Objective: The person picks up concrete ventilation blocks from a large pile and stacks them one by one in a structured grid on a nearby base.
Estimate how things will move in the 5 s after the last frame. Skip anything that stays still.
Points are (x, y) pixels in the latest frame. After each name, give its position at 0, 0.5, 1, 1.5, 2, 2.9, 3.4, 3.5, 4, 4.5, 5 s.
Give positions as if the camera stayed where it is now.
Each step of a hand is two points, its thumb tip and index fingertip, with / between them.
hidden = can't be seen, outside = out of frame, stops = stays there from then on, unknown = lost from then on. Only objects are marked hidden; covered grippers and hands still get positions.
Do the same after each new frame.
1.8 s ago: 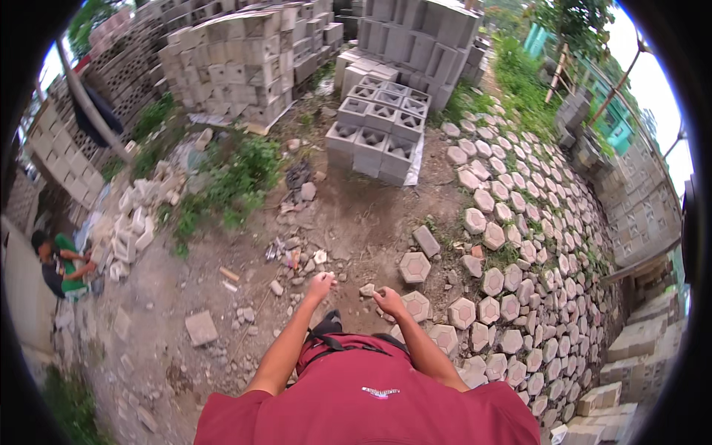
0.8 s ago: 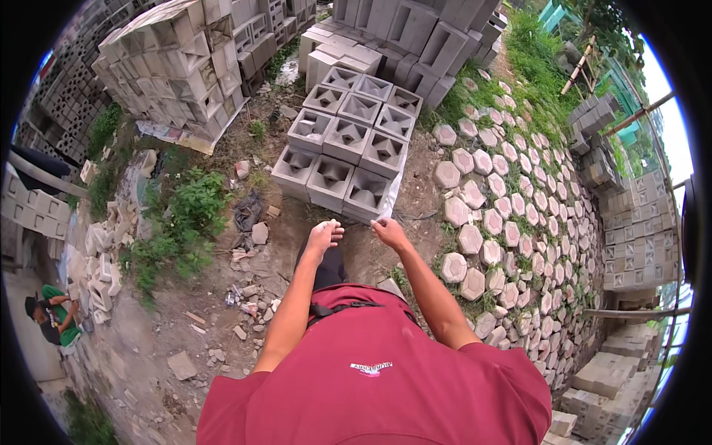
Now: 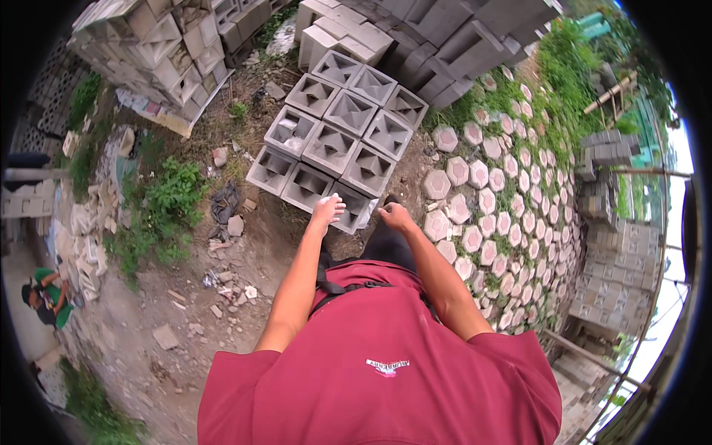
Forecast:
grey square concrete ventilation block: (368, 170) (368, 170) (366, 178) (393, 173) (385, 225) (337, 377) (280, 424) (275, 428) outside outside outside
left hand: (337, 194)/(342, 199) (358, 187)/(346, 196) (360, 189)/(357, 194) (363, 209)/(367, 195) (354, 266)/(353, 239) (349, 423)/(333, 404) outside/(292, 443) outside/(286, 444) outside outside outside
right hand: (378, 209)/(385, 211) (389, 176)/(393, 180) (384, 180)/(384, 177) (420, 172)/(417, 169) (462, 210)/(446, 202) (299, 358)/(303, 361) (240, 413)/(252, 413) (236, 422)/(248, 421) outside outside outside

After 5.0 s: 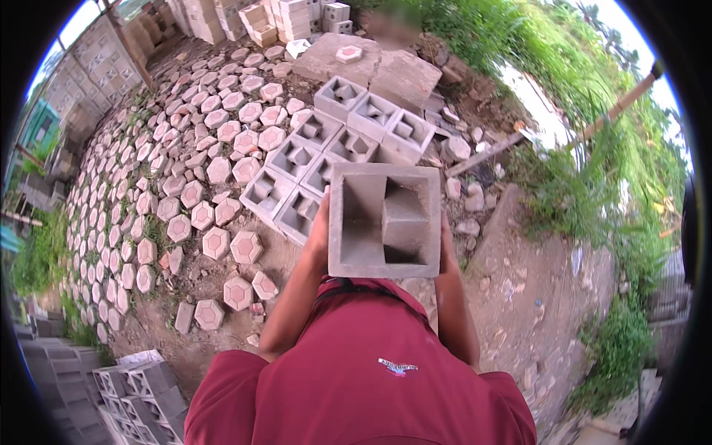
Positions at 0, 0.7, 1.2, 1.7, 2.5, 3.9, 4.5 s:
grey square concrete ventilation block: (385, 220) (354, 139) (343, 151) (308, 133) (310, 133) (316, 126) (316, 126)
left hand: (327, 189)/(356, 189) (306, 127)/(327, 130) (314, 156)/(322, 162) (295, 137)/(284, 143) (299, 139)/(291, 148) (300, 107)/(293, 119) (299, 115)/(290, 122)
right hand: (441, 207)/(418, 205) (383, 110)/(369, 123) (349, 133)/(351, 141) (314, 119)/(315, 122) (314, 139)/(314, 136) (329, 130)/(330, 139) (327, 133)/(329, 140)

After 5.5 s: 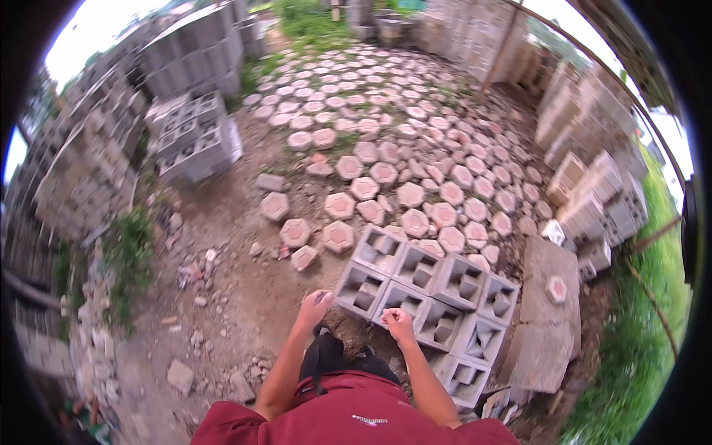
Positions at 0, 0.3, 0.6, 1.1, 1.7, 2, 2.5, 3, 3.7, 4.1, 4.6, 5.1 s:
grey square concrete ventilation block: (187, 129) (187, 129) (187, 129) (187, 129) (187, 129) (187, 129) (187, 129) (187, 129) (187, 133) (178, 121) (161, 109) (157, 104)
left hand: (329, 295)/(331, 294) (263, 317)/(270, 317) (203, 299)/(210, 299) (165, 235)/(172, 235) (150, 178)/(155, 178) (157, 153)/(162, 154) (157, 127)/(161, 129) (176, 139)/(179, 149) (188, 137)/(190, 142) (174, 129)/(176, 132) (151, 115)/(155, 115) (148, 99)/(156, 101)
right hand: (385, 312)/(385, 313) (315, 290)/(317, 293) (249, 267)/(253, 270) (205, 208)/(207, 212) (185, 153)/(187, 156) (184, 131)/(187, 135) (190, 111)/(191, 115) (191, 124)/(197, 123) (194, 127)/(198, 126) (189, 101)/(195, 102) (179, 99)/(177, 109) (175, 96)/(175, 103)

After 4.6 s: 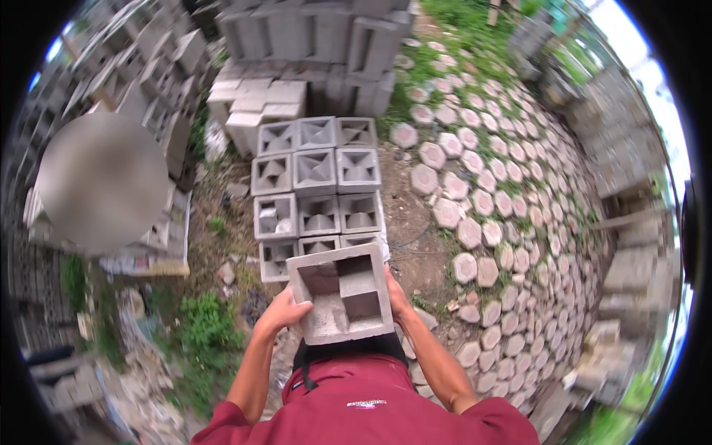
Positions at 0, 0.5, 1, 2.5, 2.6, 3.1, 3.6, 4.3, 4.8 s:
grey square concrete ventilation block: (340, 294) (363, 347) (419, 427) outside outside outside outside outside outside
left hand: (309, 303)/(308, 284) (322, 306)/(341, 302) (417, 389)/(422, 392) outside outside outside outside outside outside
right hand: (384, 268)/(365, 272) (423, 345)/(402, 328) (432, 438)/(427, 421) outside outside outside outside outside outside

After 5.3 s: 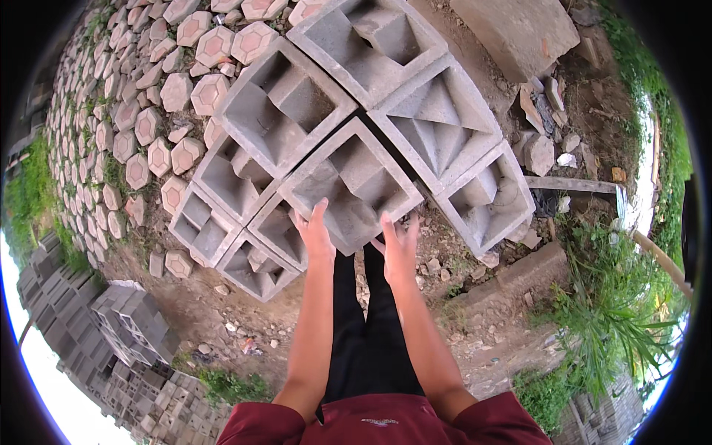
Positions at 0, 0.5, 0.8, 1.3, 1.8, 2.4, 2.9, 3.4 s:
grey square concrete ventilation block: (350, 185) (357, 179) (354, 183) (353, 200) (353, 200) hidden hidden hidden
left hand: (322, 202)/(310, 193) (299, 201)/(316, 184) (300, 199)/(315, 182) (297, 245)/(314, 224) (227, 412)/(227, 399) (222, 415)/(219, 408) (202, 411)/(199, 404) (171, 415)/(169, 410)
right hand: (386, 221)/(409, 210) (392, 207)/(401, 195) (431, 210)/(409, 203) (436, 219)/(412, 215) (237, 385)/(238, 384) (183, 402)/(189, 400) (175, 393)/(178, 390) (145, 397)/(148, 395)

